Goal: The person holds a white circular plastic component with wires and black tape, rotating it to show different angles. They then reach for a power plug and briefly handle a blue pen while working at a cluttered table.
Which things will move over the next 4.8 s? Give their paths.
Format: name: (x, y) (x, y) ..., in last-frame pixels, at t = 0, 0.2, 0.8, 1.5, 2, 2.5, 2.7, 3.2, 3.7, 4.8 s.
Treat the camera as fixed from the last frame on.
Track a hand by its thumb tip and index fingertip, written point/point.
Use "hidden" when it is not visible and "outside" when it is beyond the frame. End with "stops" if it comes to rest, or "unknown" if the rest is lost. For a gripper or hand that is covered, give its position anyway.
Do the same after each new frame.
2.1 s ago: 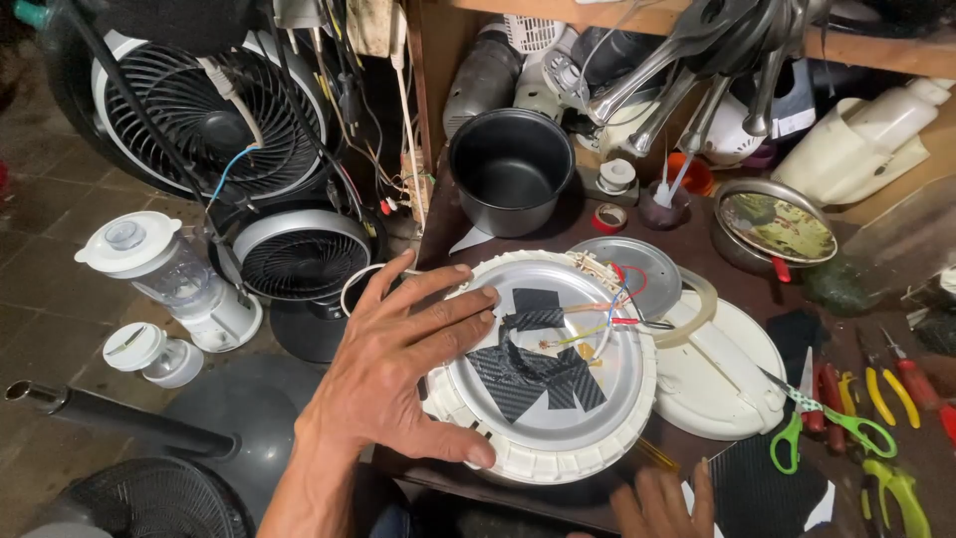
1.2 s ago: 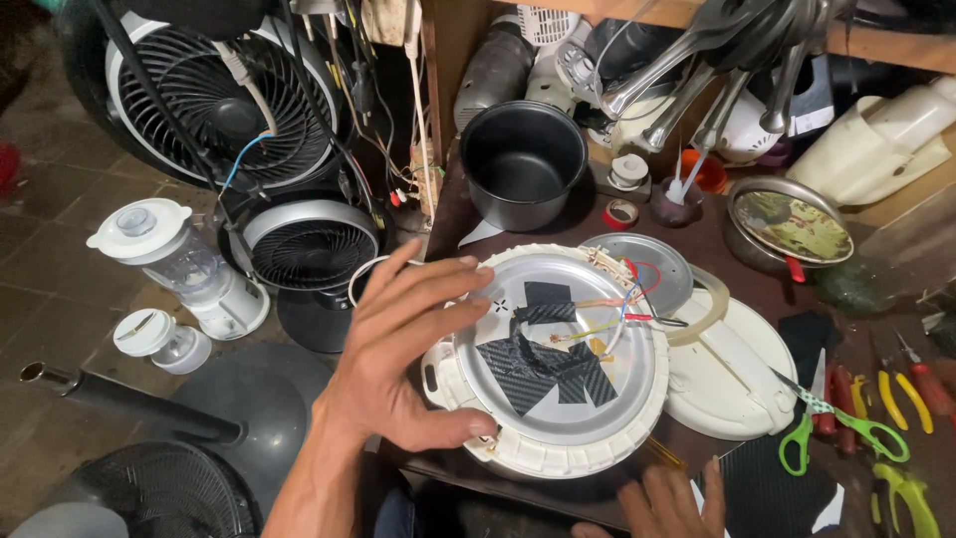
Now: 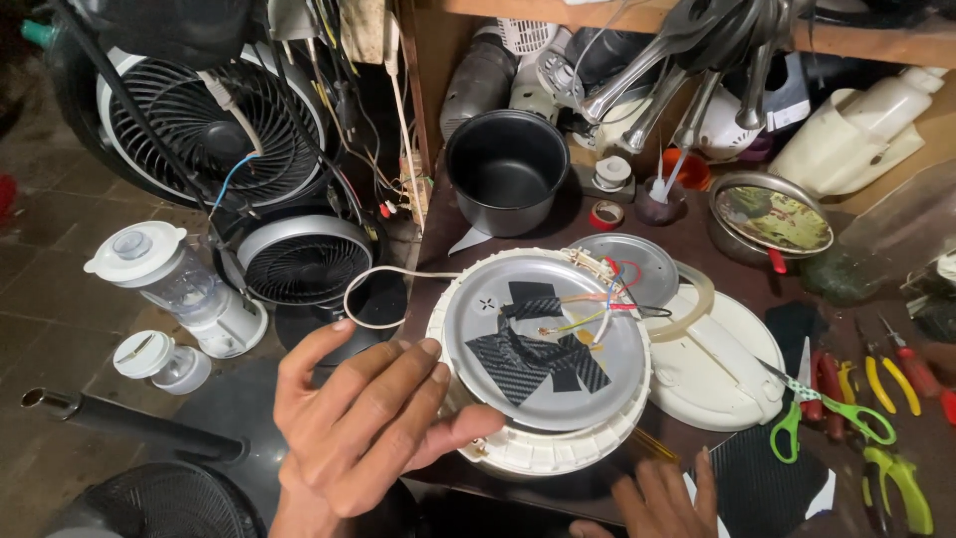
round metal lid plate with black tape and wires: (547, 342) (548, 339) (562, 316) (552, 328) (549, 326) (549, 325) (558, 325) (547, 325) (530, 306) (546, 319)
left hand: (507, 415)/(447, 379) (514, 411)/(454, 376) (543, 370)/(468, 354) (513, 392)/(524, 376) (510, 383)/(525, 381) (520, 366)/(542, 344) (460, 310)/(485, 257) (486, 312)/(492, 288) (457, 301)/(468, 278) (445, 292)/(482, 267)
right hand: (565, 515)/(626, 500) (599, 485)/(615, 482) (643, 383)/(660, 375) (633, 408)/(641, 413) (631, 412)/(629, 423) (632, 410)/(630, 412) (640, 406)/(634, 411) (642, 407)/(615, 406) (678, 389)/(665, 335) (634, 360)/(588, 333)

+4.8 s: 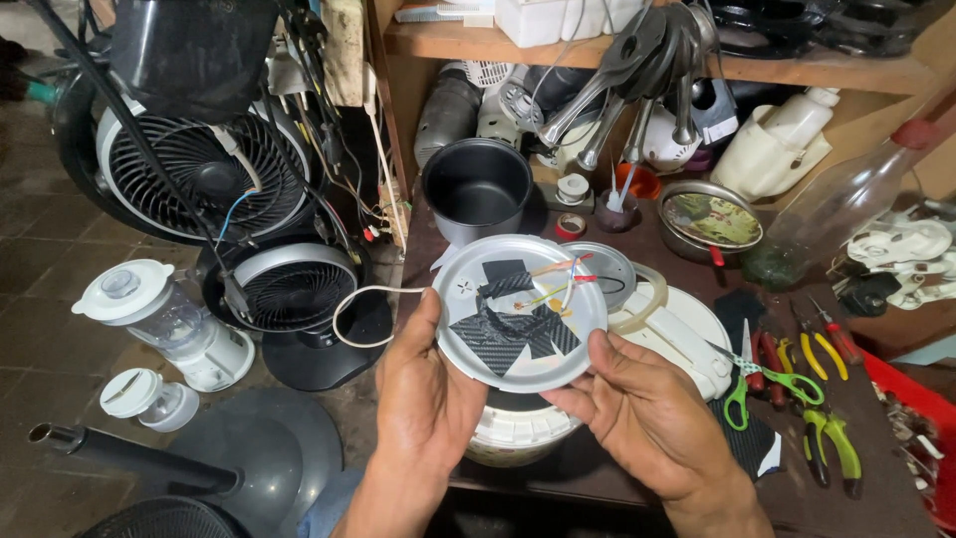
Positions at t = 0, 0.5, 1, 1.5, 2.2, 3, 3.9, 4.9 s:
round metal lid plate with black tape and wires: (518, 314) (517, 329) stops
left hand: (431, 295)/(460, 273) (436, 277)/(474, 260) (436, 281)/(469, 262) (431, 283)/(473, 274) (435, 284)/(479, 277) (435, 285)/(478, 277) (435, 286)/(479, 277) (442, 321)/(468, 303)

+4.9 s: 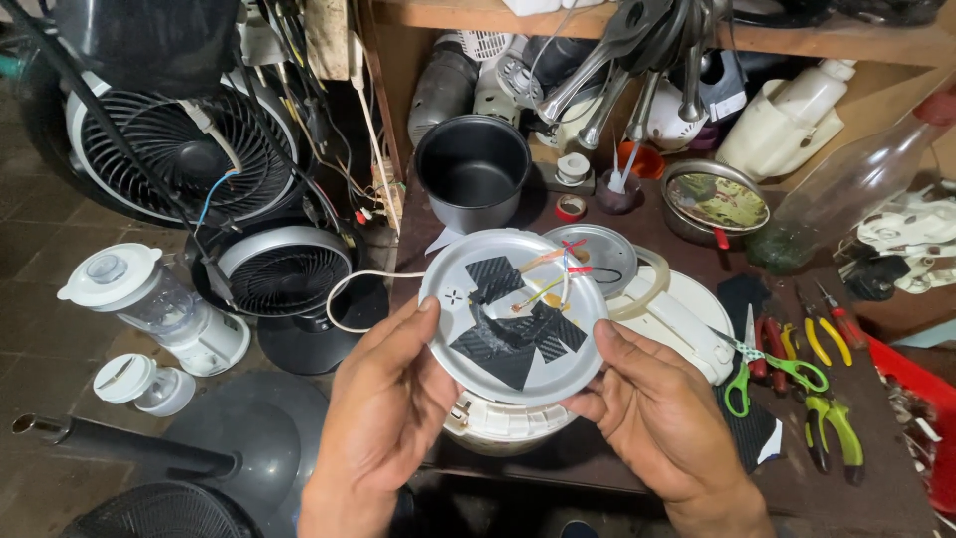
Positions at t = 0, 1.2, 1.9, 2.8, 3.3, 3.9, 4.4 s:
left hand: (433, 309)/(461, 289) (454, 329)/(484, 324) (437, 319)/(468, 307) (439, 316)/(470, 290) (439, 321)/(468, 291) (438, 322)/(465, 290) (437, 316)/(464, 284)
right hand: (601, 329)/(561, 316) (598, 330)/(568, 328) (598, 332)/(551, 334) (621, 299)/(581, 275) (618, 301)/(576, 279) (615, 303)/(570, 279) (611, 305)/(564, 281)

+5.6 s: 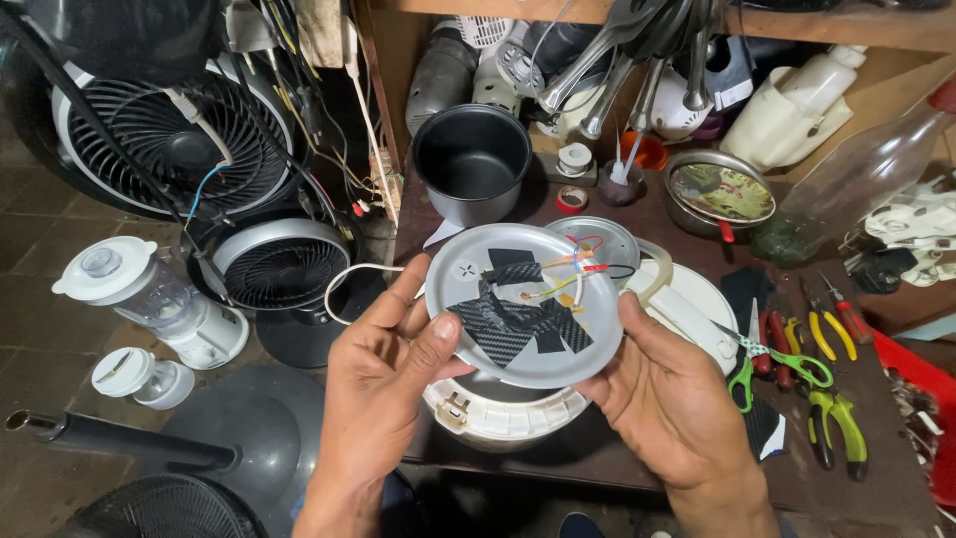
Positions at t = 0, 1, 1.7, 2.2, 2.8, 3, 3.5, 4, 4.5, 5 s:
round metal lid plate with black tape and wires: (524, 306) (551, 293) (552, 294) (552, 294) (553, 294) (552, 294) (551, 297) (546, 298) stops
left hand: (450, 326)/(422, 256) (548, 370)/(502, 370) (530, 383)/(498, 381) (493, 378)/(485, 382) (530, 493)/(476, 448) (492, 466)/(463, 425) (480, 454)/(448, 426) (481, 456)/(452, 430) (482, 456)/(459, 429) (486, 458)/(469, 430)
right hand: (626, 299)/(584, 275) (655, 294)/(610, 272) (653, 294)/(613, 270) (656, 294)/(615, 271) (656, 296)/(615, 273) (658, 295)/(617, 272) (655, 297)/(611, 274) (652, 299)/(610, 275) stops

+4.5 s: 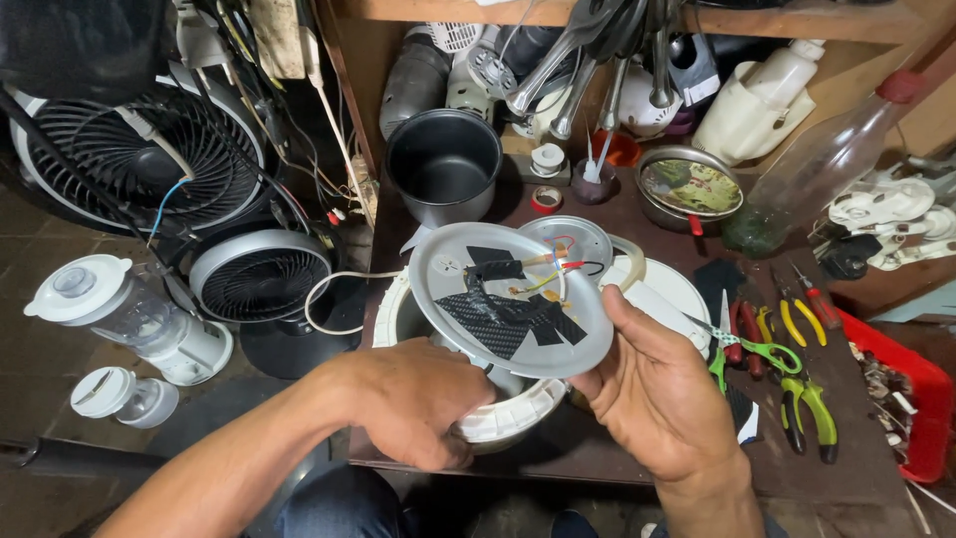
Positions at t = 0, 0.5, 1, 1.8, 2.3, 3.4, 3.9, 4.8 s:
round metal lid plate with black tape and wires: (511, 300) (510, 303) (509, 305) (504, 309) (500, 311) (496, 315) stops
left hand: (453, 458)/(430, 432) (457, 460)/(440, 432) (460, 461)/(434, 433) (461, 459)/(444, 432) (458, 459)/(443, 436) (464, 460)/(526, 389) (465, 463)/(520, 389) (470, 465)/(521, 393)
right hand: (611, 295)/(570, 273) (612, 295)/(568, 274) (609, 295)/(568, 274) (606, 298)/(566, 273) (601, 300)/(560, 278) (596, 302)/(554, 280) stops

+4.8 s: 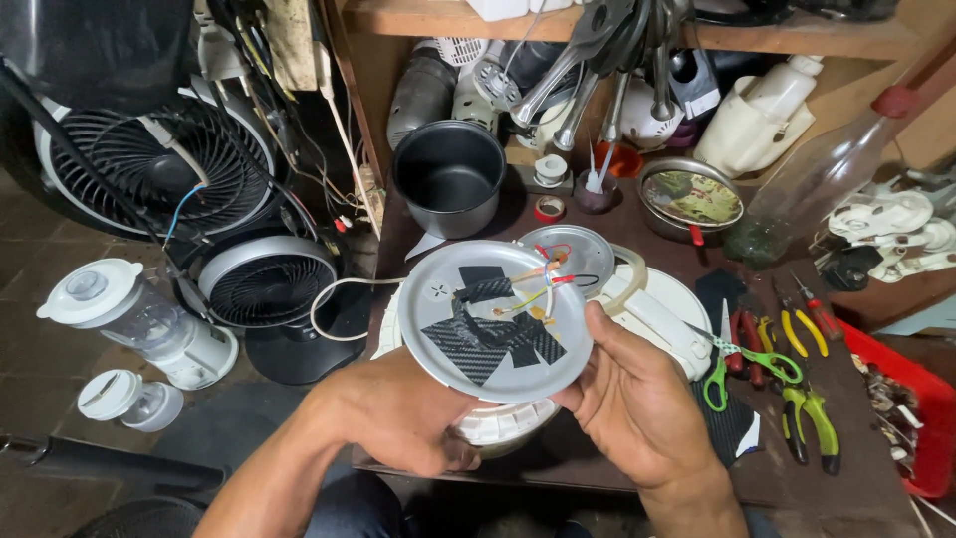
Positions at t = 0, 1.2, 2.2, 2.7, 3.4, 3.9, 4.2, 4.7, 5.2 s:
left hand: (470, 466)/(521, 396) (486, 472)/(528, 353) (432, 264)/(449, 234) (434, 290)/(460, 255) (430, 293)/(458, 308) (436, 294)/(462, 299) (405, 303)/(397, 255) (408, 330)/(416, 253) (395, 282)/(482, 273)
right hand: (592, 309)/(549, 288) (590, 310)/(548, 295) (601, 313)/(562, 296) (592, 316)/(553, 302) (591, 315)/(553, 304) (591, 317)/(555, 303) (603, 307)/(565, 304) (598, 309)/(554, 313) (596, 313)/(560, 316)

